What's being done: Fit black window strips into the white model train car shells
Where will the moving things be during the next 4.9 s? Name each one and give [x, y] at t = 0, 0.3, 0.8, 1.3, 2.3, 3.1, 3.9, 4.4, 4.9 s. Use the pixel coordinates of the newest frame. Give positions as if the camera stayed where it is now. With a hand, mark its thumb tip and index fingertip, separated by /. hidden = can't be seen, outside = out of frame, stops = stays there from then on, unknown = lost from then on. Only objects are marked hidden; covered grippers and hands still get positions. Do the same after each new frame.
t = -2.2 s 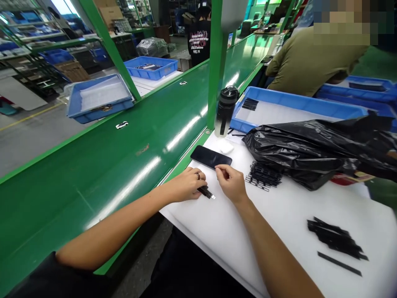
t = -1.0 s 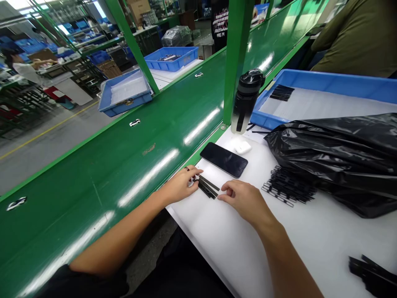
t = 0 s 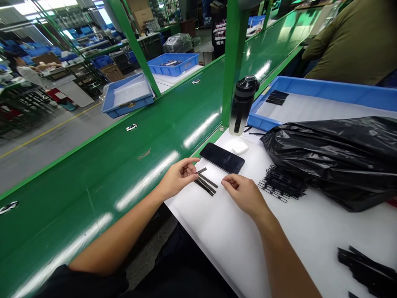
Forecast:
single dark window strip: [200, 171] [196, 167] [201, 189] [204, 195] hidden hidden hidden hidden hidden
left hand: [200, 175]/[201, 163] [195, 170]/[194, 162] [199, 180]/[199, 183] [203, 200]/[205, 180] [205, 194]/[207, 177] [190, 181]/[195, 169] [193, 186]/[201, 171] [251, 140]/[264, 134] unknown
right hand: [224, 182]/[223, 185] [224, 181]/[223, 184] [224, 182]/[223, 185] [225, 182]/[224, 184] [220, 191]/[220, 184] [223, 188]/[219, 193] [223, 188]/[216, 186] [226, 180]/[221, 182] [228, 178]/[226, 181]

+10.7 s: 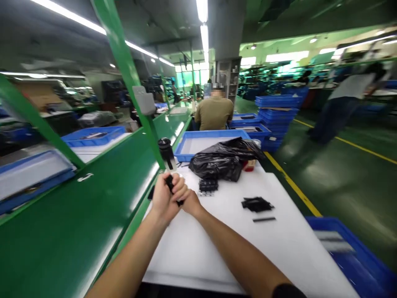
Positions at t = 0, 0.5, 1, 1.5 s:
bunch of black window strips: [174, 190] [197, 241] [242, 235] [261, 206]
left hand: [172, 172]/[173, 184] [187, 217]/[196, 228] [220, 229]/[221, 221] [218, 231]/[222, 230]

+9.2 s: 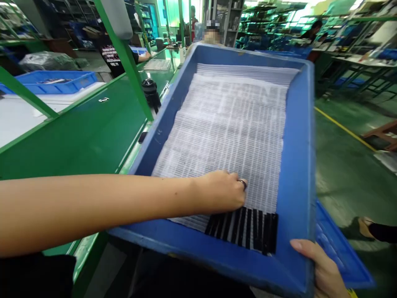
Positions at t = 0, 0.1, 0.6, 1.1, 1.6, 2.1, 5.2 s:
blue plastic tray with white liner: [226, 157] hidden hidden hidden [308, 150] [334, 174] [318, 177]
bunch of black window strips: [242, 229] [253, 229] [248, 221] [243, 215] [240, 210] [246, 213] [267, 229]
left hand: [236, 195]/[231, 198] [247, 190]/[241, 194] [152, 150]/[153, 153] [171, 148]/[175, 147] [234, 189]/[235, 177] [235, 196]/[240, 191] [262, 233]/[268, 234]

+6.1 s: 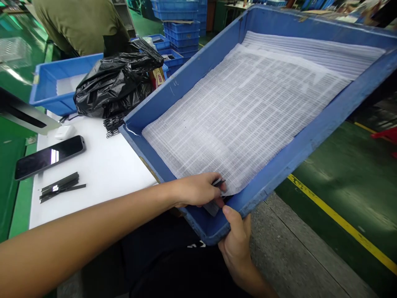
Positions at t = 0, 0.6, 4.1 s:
left hand: [223, 197]/[230, 192] [231, 188]/[229, 197] unknown

